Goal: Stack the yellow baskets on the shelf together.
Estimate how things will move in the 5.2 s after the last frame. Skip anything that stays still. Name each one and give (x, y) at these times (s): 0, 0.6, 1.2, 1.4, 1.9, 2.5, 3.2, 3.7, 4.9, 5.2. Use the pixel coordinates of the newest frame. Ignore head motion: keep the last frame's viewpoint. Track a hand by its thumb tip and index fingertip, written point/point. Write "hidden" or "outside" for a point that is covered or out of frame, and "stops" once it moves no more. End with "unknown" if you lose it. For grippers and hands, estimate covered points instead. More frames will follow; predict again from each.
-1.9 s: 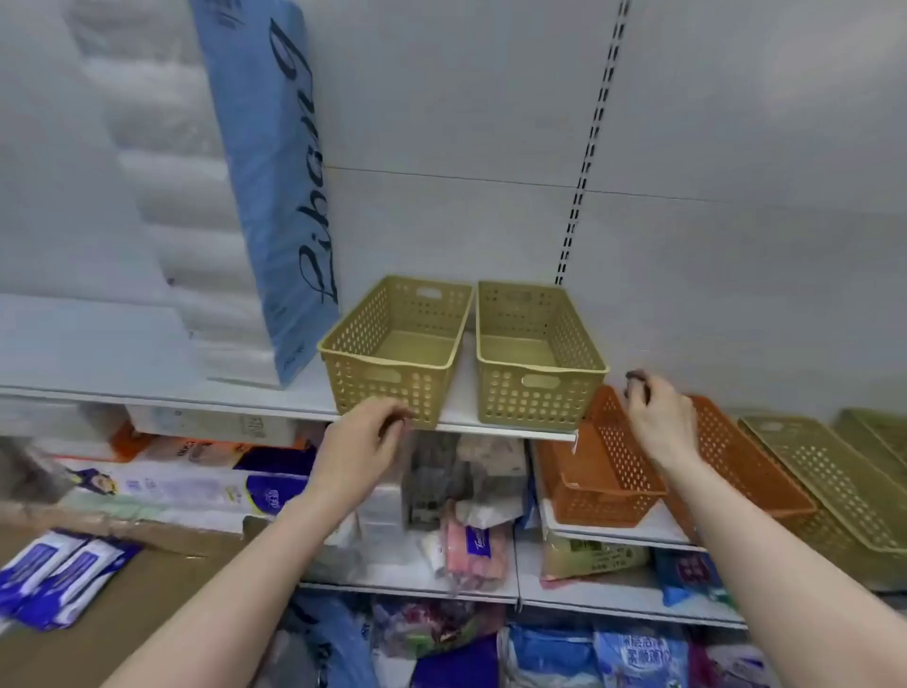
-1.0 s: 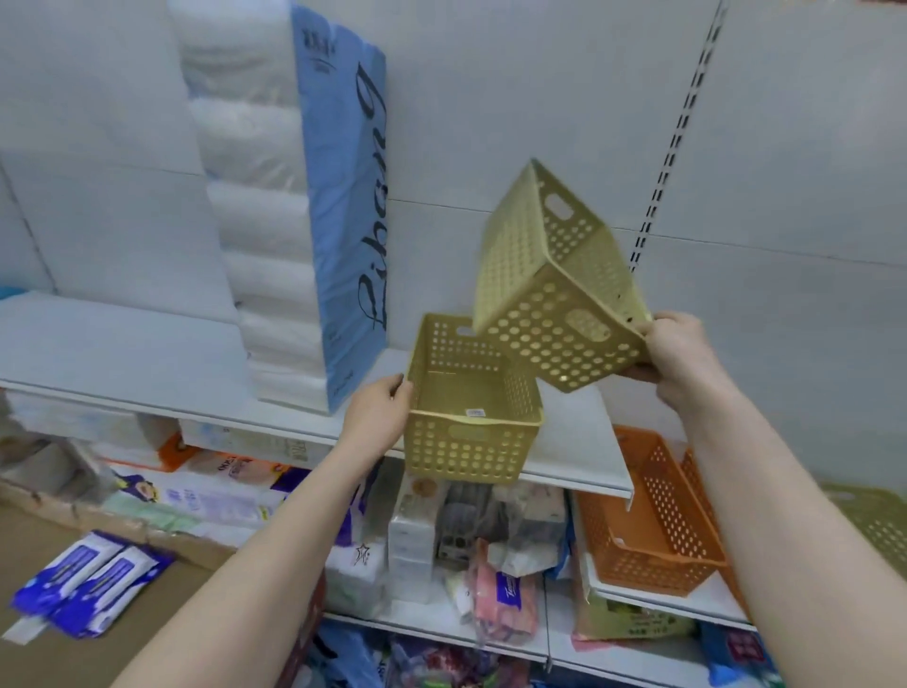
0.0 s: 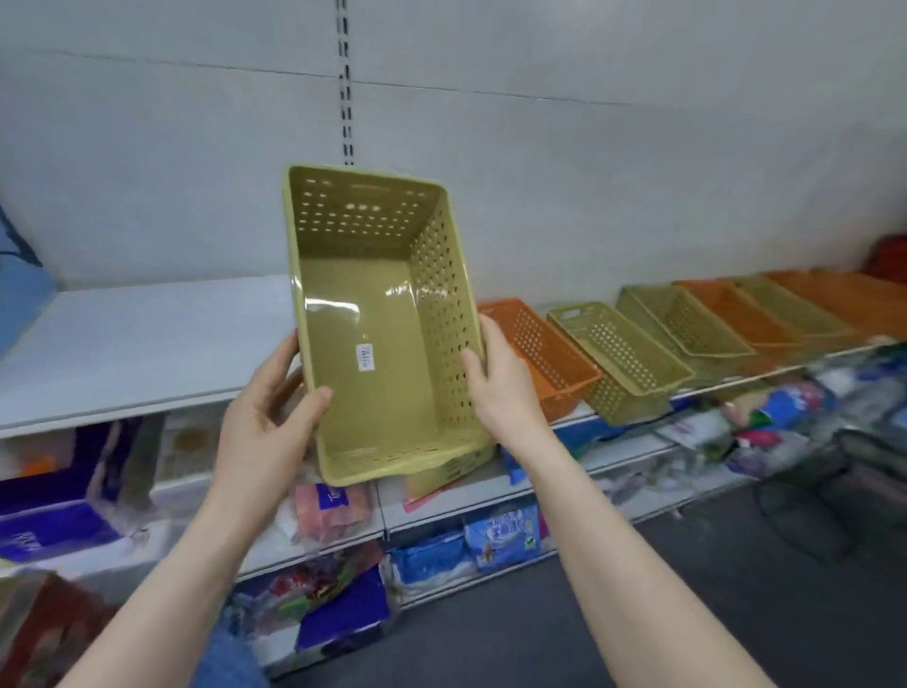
yellow perforated basket: (404, 472) (660, 325) (650, 404) (648, 406) (659, 395) (672, 402) (674, 403) (710, 367) (760, 328) (853, 295)
yellow perforated basket: (385, 323) (745, 306) (627, 339) (621, 343) (623, 343) (627, 350) (629, 351) (701, 361) (765, 319) (869, 285)
yellow perforated basket: (619, 357) (619, 357) (619, 357) (669, 391) (649, 409) (655, 421) (662, 418) (712, 375) (783, 325) (902, 282)
yellow perforated basket: (685, 329) (685, 329) (685, 329) (685, 329) (685, 329) (685, 329) (668, 333) (671, 286) (751, 264) (868, 228)
left hand: (327, 385)/(307, 317) (622, 393)/(604, 367) (589, 384)/(589, 380) (595, 366)/(585, 357) (606, 358)/(588, 341) (617, 362)/(595, 344) (613, 357)/(591, 352) (643, 322)/(649, 319) (724, 253)/(701, 248) (828, 223)/(801, 215)
right hand: (466, 347)/(462, 314) (792, 335)/(785, 317) (672, 338)/(660, 325) (660, 347)/(648, 333) (741, 337)/(727, 319) (709, 334)/(697, 327) (719, 324)/(704, 322) (725, 285)/(714, 278) (769, 282)/(752, 260) (879, 250)/(868, 224)

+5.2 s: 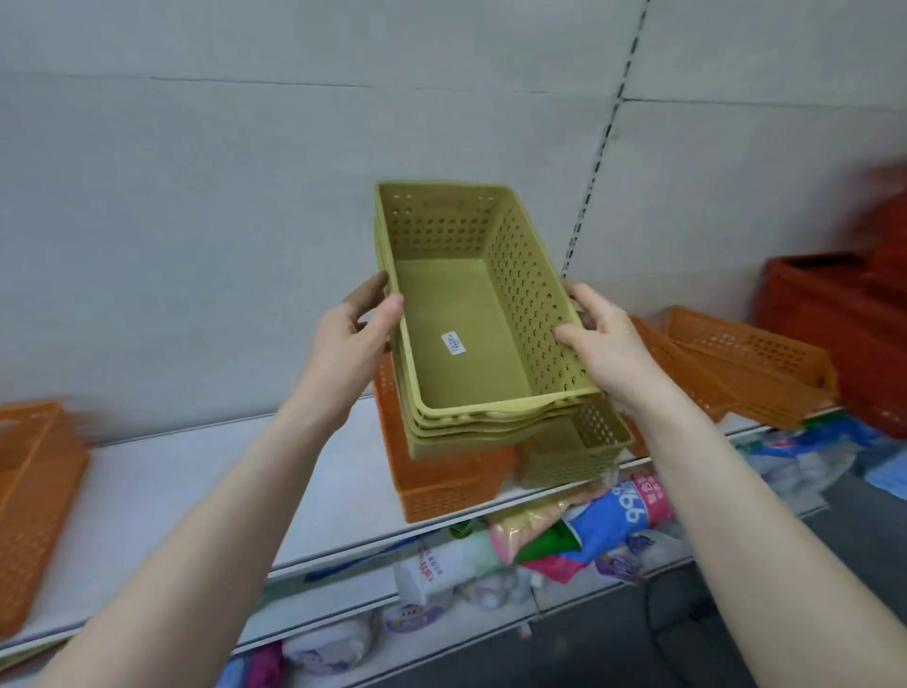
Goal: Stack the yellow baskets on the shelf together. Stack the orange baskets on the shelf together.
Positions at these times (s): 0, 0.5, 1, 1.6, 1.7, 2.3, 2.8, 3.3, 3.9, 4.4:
yellow perforated basket: (489, 431) (614, 414) (578, 452) hidden hidden hidden hidden hidden hidden hidden
yellow perforated basket: (489, 421) (614, 405) (578, 444) hidden hidden hidden hidden hidden hidden hidden
yellow perforated basket: (475, 447) (621, 414) (585, 451) hidden hidden hidden hidden hidden hidden hidden
yellow perforated basket: (475, 305) (607, 309) (559, 373) stops
orange perforated basket: (31, 504) (31, 504) (31, 504) (31, 504) (31, 504) (31, 504) (31, 504) outside outside outside
left hand: (398, 295)/(394, 272) (528, 440)/(517, 398) (518, 463)/(494, 414) (470, 481)/(451, 451) (435, 495)/(417, 470) outside outside outside outside outside
right hand: (560, 336)/(548, 282) (676, 343)/(674, 303) (619, 381)/(608, 359) (577, 368)/(571, 325) (525, 387)/(511, 355) outside outside outside/(22, 457) outside outside

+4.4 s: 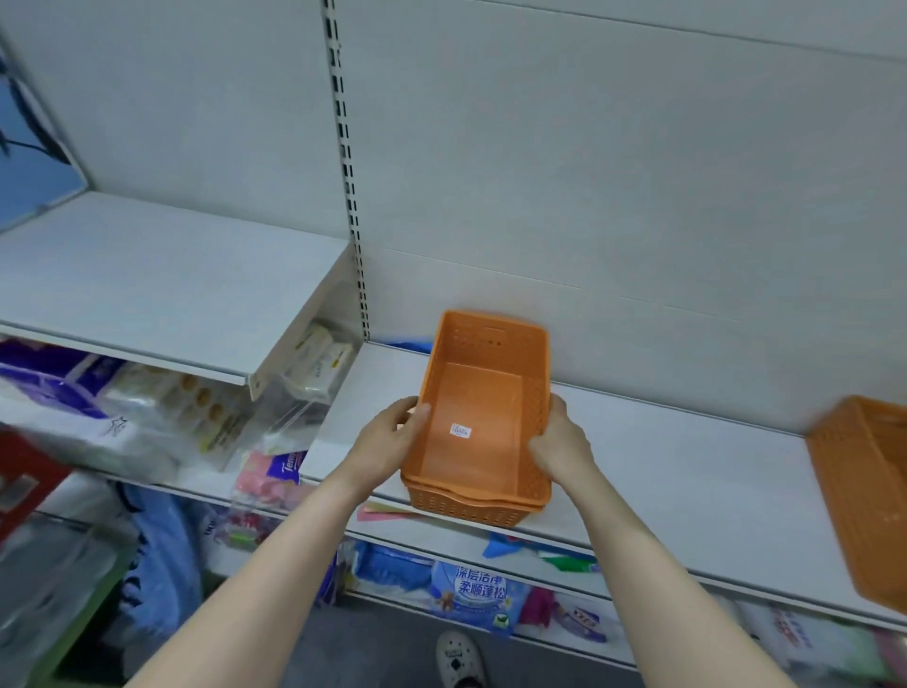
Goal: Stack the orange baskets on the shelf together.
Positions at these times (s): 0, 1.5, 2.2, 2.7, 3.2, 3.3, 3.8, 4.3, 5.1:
orange perforated basket: (475, 508) outside outside outside hidden hidden hidden hidden hidden
orange perforated basket: (482, 411) outside outside outside (892, 502) stops
orange perforated basket: (867, 496) (867, 496) (870, 624) (868, 626) hidden hidden hidden hidden hidden
left hand: (430, 398)/(425, 395) outside outside/(877, 485) outside/(899, 464) outside outside outside outside outside
right hand: (516, 417)/(538, 399) outside outside outside outside outside outside outside outside

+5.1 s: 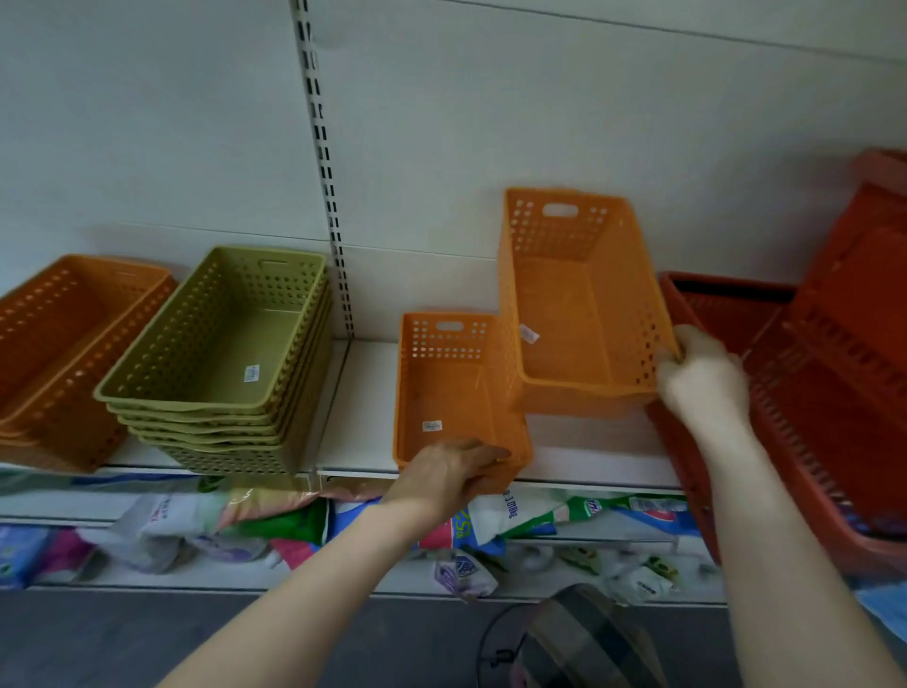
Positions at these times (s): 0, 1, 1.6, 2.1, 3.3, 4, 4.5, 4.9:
orange perforated basket: (59, 352) (59, 352) (59, 352) (59, 352) (74, 443) (207, 309) (278, 329) hidden
orange perforated basket: hidden (45, 454) (45, 454) (45, 454) (53, 466) (141, 356) (231, 381) hidden
orange perforated basket: (456, 397) (469, 467) (97, 337) outside outside (156, 286) (240, 303) hidden
orange perforated basket: (584, 301) (468, 368) (95, 188) (27, 284) (20, 318) (151, 165) (229, 211) (213, 270)
left hand: (489, 471)/(505, 443) (383, 371)/(400, 359) outside outside outside outside/(2, 131) (68, 238)/(87, 198) (95, 302)/(96, 231)
right hand: (663, 355)/(660, 352) (519, 367)/(528, 344) (135, 173)/(127, 149) (49, 286)/(57, 281) (28, 325)/(57, 283) (187, 205)/(173, 147) (285, 236)/(273, 203) (264, 283)/(308, 286)

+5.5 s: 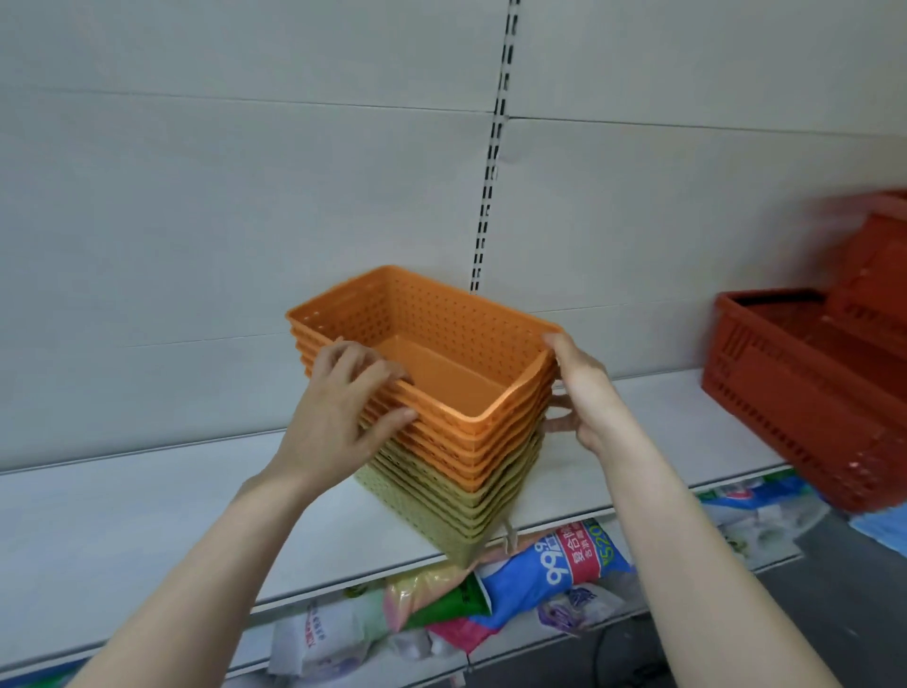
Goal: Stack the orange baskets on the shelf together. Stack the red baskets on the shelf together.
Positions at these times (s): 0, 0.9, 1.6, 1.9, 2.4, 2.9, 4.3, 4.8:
yellow perforated basket: (446, 489) (504, 414) hidden hidden hidden hidden hidden hidden
yellow perforated basket: (439, 528) (474, 470) hidden hidden hidden hidden hidden hidden
orange perforated basket: (425, 352) (465, 317) hidden hidden hidden hidden hidden hidden
red shopping basket: (876, 270) (876, 270) (876, 270) outside outside outside outside outside
left hand: (414, 403)/(404, 377) (559, 359)/(536, 333) outside outside outside outside outside outside
right hand: (545, 336)/(528, 356) (642, 326)/(624, 328) outside outside outside outside outside outside

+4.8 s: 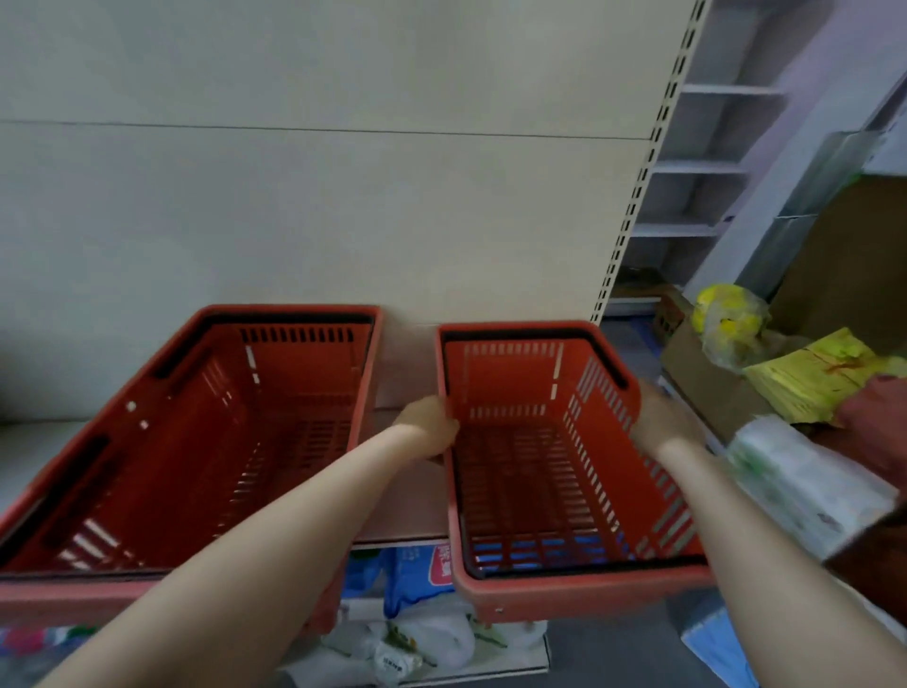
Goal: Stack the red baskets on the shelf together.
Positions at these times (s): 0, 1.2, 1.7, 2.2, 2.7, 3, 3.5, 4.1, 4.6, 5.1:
red shopping basket: (198, 447) (198, 447) (198, 447) (217, 581) hidden hidden hidden hidden hidden hidden
red shopping basket: (222, 501) (222, 501) (222, 501) (241, 620) hidden hidden hidden hidden hidden hidden
red shopping basket: (560, 461) outside (138, 404) (227, 443) (53, 579) outside outside outside outside outside
left hand: (453, 422)/(452, 425) outside (16, 360)/(69, 330) (100, 395)/(123, 371) outside outside unknown
right hand: (620, 407)/(622, 392) (261, 64)/outside (323, 344)/(303, 323) (347, 398)/(348, 390) (222, 449)/(238, 419) outside outside outside outside outside

